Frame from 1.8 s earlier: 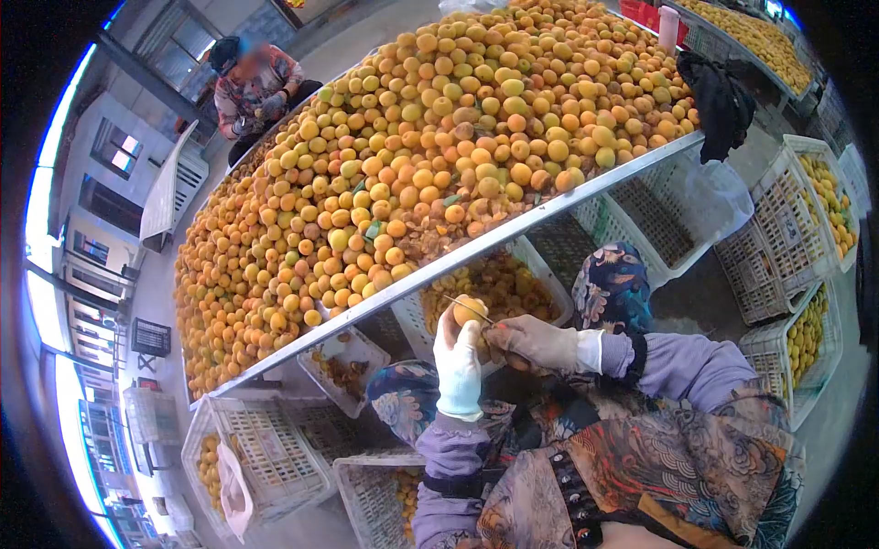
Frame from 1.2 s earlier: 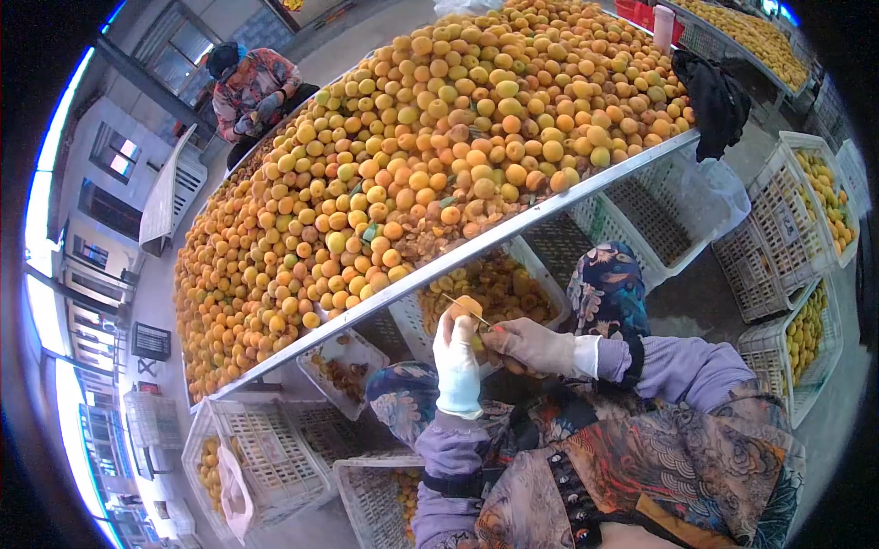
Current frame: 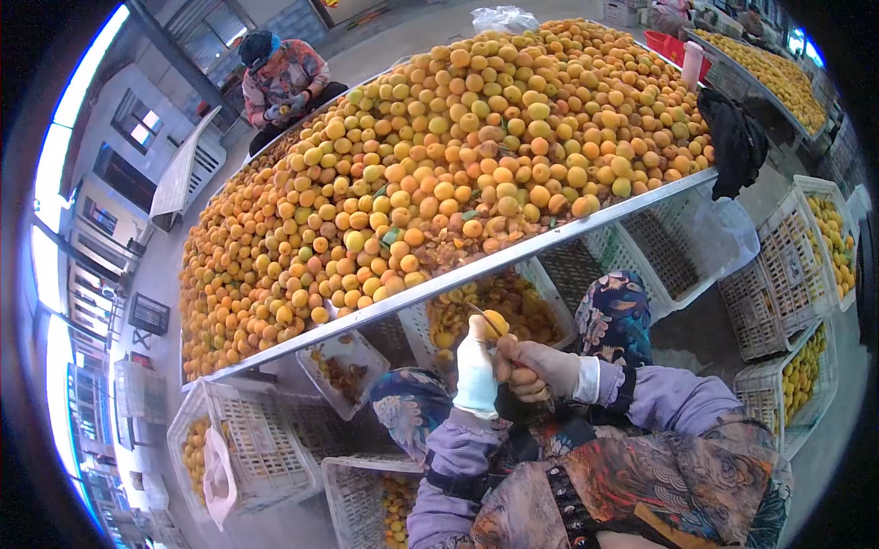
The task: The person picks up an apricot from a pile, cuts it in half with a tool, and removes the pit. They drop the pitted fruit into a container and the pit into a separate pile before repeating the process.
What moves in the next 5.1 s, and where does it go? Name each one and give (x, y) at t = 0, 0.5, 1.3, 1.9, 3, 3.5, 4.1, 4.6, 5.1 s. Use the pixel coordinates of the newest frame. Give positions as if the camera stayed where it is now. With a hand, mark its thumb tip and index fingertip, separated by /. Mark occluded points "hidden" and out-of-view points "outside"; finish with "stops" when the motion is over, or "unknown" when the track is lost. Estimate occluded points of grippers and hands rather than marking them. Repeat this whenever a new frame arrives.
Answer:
red-handled pitting knife: (507, 339) (517, 304) (528, 304) (536, 268) (559, 266) (550, 242) (566, 224) (517, 259) (511, 271)
yellow-orange apricot: (492, 325) (483, 327) (485, 335) (494, 348) (519, 340) (512, 318) (480, 273) hidden hidden
left hand: (471, 318)/(502, 326) (475, 324)/(482, 323) (462, 334)/(485, 321) (465, 333)/(507, 334) (498, 323)/(525, 332) (505, 306)/(517, 305) (469, 249)/(483, 263) (396, 265)/(384, 257) (393, 245)/(381, 237)
right hand: (507, 338)/(505, 375) (511, 318)/(509, 338) (518, 306)/(512, 315) (522, 274)/(514, 283) (545, 260)/(545, 284) (532, 231)/(526, 256) (550, 216)/(546, 233) (502, 264)/(500, 268) (498, 280)/(496, 280)

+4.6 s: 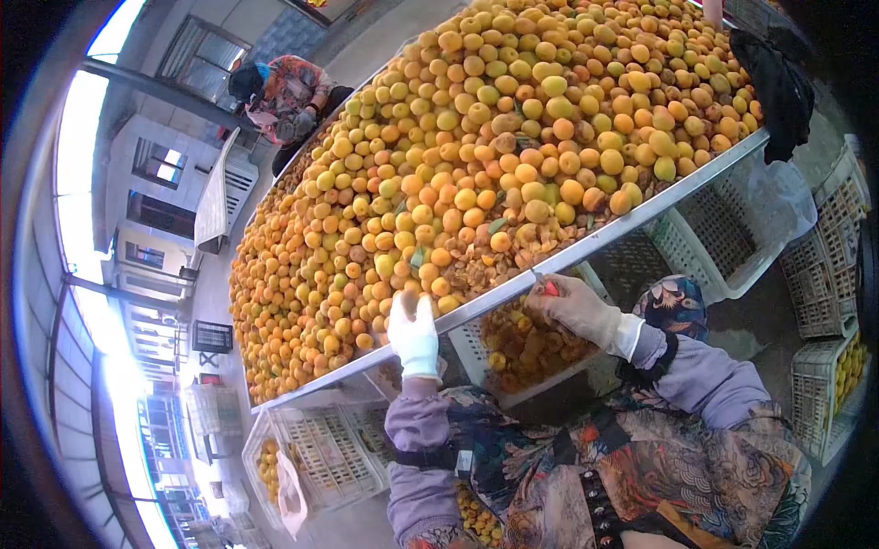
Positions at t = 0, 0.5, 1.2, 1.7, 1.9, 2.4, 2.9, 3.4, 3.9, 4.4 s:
red-handled pitting knife: (547, 287) (543, 296) (542, 366) (536, 384) (535, 386) (537, 389) (534, 382) (532, 381) (535, 374) (534, 369)
yellow-orange apricot: hidden (413, 272) (497, 360) (506, 374) (507, 375) (508, 376) (514, 367) (515, 364) (516, 357) (520, 354)
left hand: (422, 298)/(410, 290) (417, 274)/(405, 265) (490, 374)/(492, 341) (506, 388)/(500, 355) (510, 389)/(503, 356) (509, 389)/(506, 360) (497, 372)/(515, 348) (512, 372)/(520, 355) (508, 364)/(523, 345) (513, 362)/(524, 344)
right hand: (528, 297)/(529, 296) (528, 310)/(529, 305) (544, 370)/(544, 400) (542, 394)/(547, 418) (540, 394)/(548, 420) (544, 401)/(550, 423) (536, 387)/(540, 414) (531, 384)/(552, 416) (534, 379)/(538, 410) (534, 371)/(544, 404)

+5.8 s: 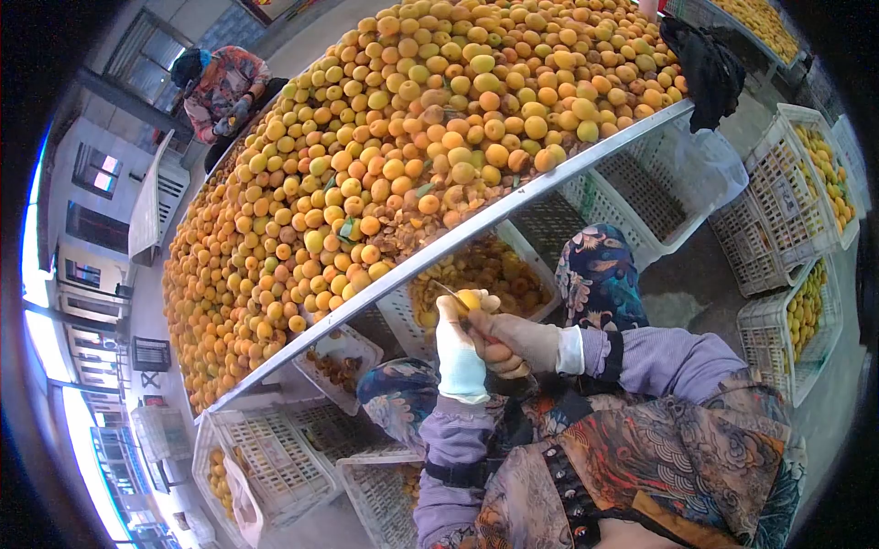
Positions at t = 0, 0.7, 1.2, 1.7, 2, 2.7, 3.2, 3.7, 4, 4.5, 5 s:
red-handled pitting knife: (477, 320) (473, 294) (492, 230) (468, 300) (476, 277) (482, 268) (499, 250) (513, 218) (523, 182) (503, 212) (483, 236)
yellow-orange apricot: (466, 302) (456, 313) (472, 323) (486, 329) (493, 332) (512, 339) (527, 347) (496, 320) (449, 277) hidden hidden
left hand: (438, 300)/(475, 295) (436, 308)/(448, 296) (441, 311)/(478, 311) (471, 315)/(469, 299) (475, 312)/(479, 296) (491, 313)/(526, 339) (513, 318)/(538, 340) (470, 303)/(510, 307) (439, 272)/(459, 264) (359, 242)/(359, 252) (361, 210)/(341, 204)
right hand: (476, 312)/(483, 351) (457, 296)/(465, 320) (469, 237)/(466, 259) (444, 318)/(453, 310) (450, 303)/(449, 291) (465, 291)/(473, 303) (492, 259)/(505, 290) (497, 220)/(495, 247) (510, 180)/(508, 206) (484, 216)/(485, 233) (473, 245)/(472, 253)

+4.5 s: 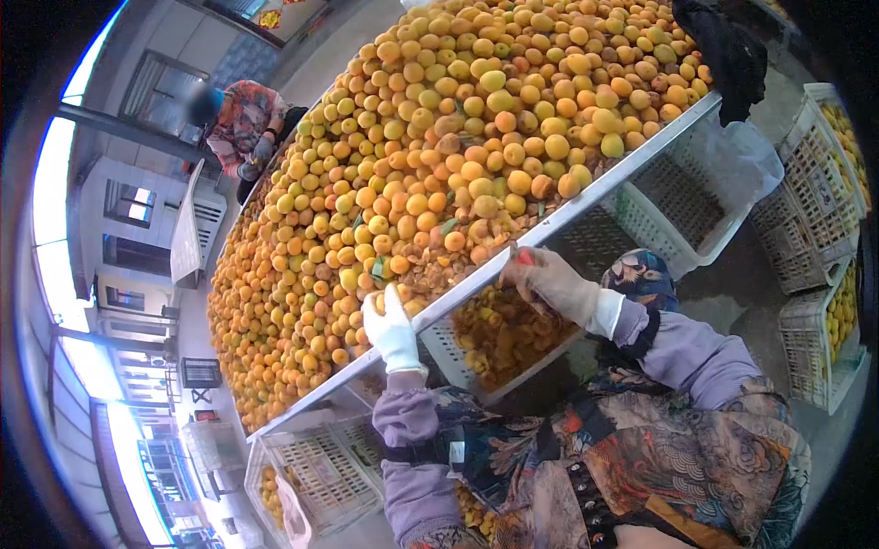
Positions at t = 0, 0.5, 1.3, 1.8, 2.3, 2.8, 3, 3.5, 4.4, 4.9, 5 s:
red-handled pitting knife: (523, 257) (505, 282) (512, 299) (514, 358) (505, 364) (506, 372) (510, 372) (523, 368) (510, 377) (516, 373) (514, 370)
orange apricot: hidden (375, 262) (419, 277) (490, 358) (486, 367) (493, 373) (496, 377) (506, 375) (482, 367) (487, 359) (487, 357)
left hand: (386, 289)/(389, 297) (386, 254)/(367, 248) (421, 290)/(407, 264) (498, 374)/(484, 336) (490, 381)/(477, 346) (493, 386)/(488, 351) (498, 389)/(497, 359) (509, 384)/(509, 359) (483, 379)/(474, 350) (483, 370)/(476, 343) (483, 367)/(478, 341)
right hand: (504, 265)/(507, 278) (494, 295)/(496, 299) (501, 281)/(494, 309) (516, 342)/(522, 387) (505, 356)/(514, 390) (508, 369)/(521, 396) (515, 370)/(533, 400) (526, 360)/(539, 399) (514, 375)/(532, 403) (517, 375)/(535, 400) (516, 371)/(530, 395)

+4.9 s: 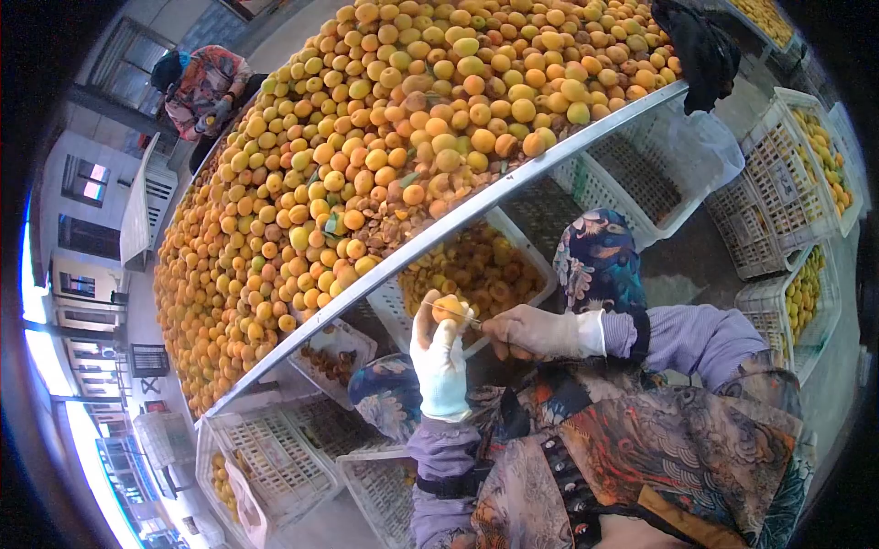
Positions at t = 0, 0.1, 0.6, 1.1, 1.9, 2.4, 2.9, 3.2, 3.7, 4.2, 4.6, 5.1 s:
red-handled pitting knife: (481, 325) (478, 322) (475, 318) (475, 317) (469, 319) (470, 289) (477, 284) (477, 287) (459, 254) (460, 232) (477, 235) (473, 273)
orange apricot: (449, 310) (449, 307) (452, 301) (453, 301) (443, 300) (470, 318) (461, 314) (448, 313) (431, 317) (436, 320) (463, 332) (468, 333)
left hand: (446, 320)/(437, 294) (446, 317)/(438, 293) (438, 306)/(455, 287) (433, 305)/(460, 295) (433, 304)/(451, 296) (490, 322)/(463, 316) (462, 309)/(463, 311) (417, 312)/(448, 304) (400, 317)/(445, 309) (407, 324)/(447, 306) (446, 327)/(467, 318) (482, 324)/(453, 312)
right hand: (482, 326)/(502, 356) (481, 322)/(496, 351) (472, 312)/(486, 342) (476, 317)/(491, 345) (470, 320)/(484, 352) (463, 303)/(471, 307) (465, 293)/(466, 301) (469, 304)/(469, 303) (453, 271)/(455, 264) (450, 247)/(435, 255) (452, 247)/(452, 278) (434, 303)/(446, 314)

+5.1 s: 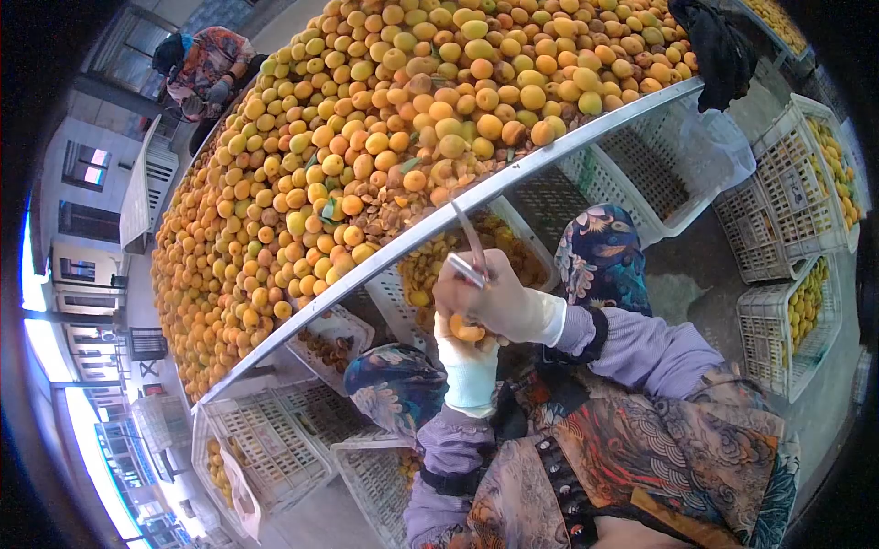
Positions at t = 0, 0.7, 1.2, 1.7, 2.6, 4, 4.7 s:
red-handled pitting knife: (474, 270) (496, 227) (504, 221) (479, 114) (472, 204) (474, 297) (479, 311)
orange apricot: (467, 328) (471, 320) (470, 315) (391, 244) hidden hidden hidden
orange apricot: hidden hidden hidden hidden (347, 175) (428, 288) (438, 300)
left hand: (481, 320)/(451, 305) (438, 304)/(477, 314) (436, 305)/(479, 298) (358, 241)/(387, 220) (361, 172)/(343, 166) (421, 301)/(423, 267) (428, 307)/(436, 275)
right hand: (431, 301)/(444, 312) (467, 233)/(470, 259) (483, 223)/(484, 244) (450, 108)/(443, 142) (452, 211)/(455, 223) (463, 315)/(486, 324) (465, 328)/(489, 347)

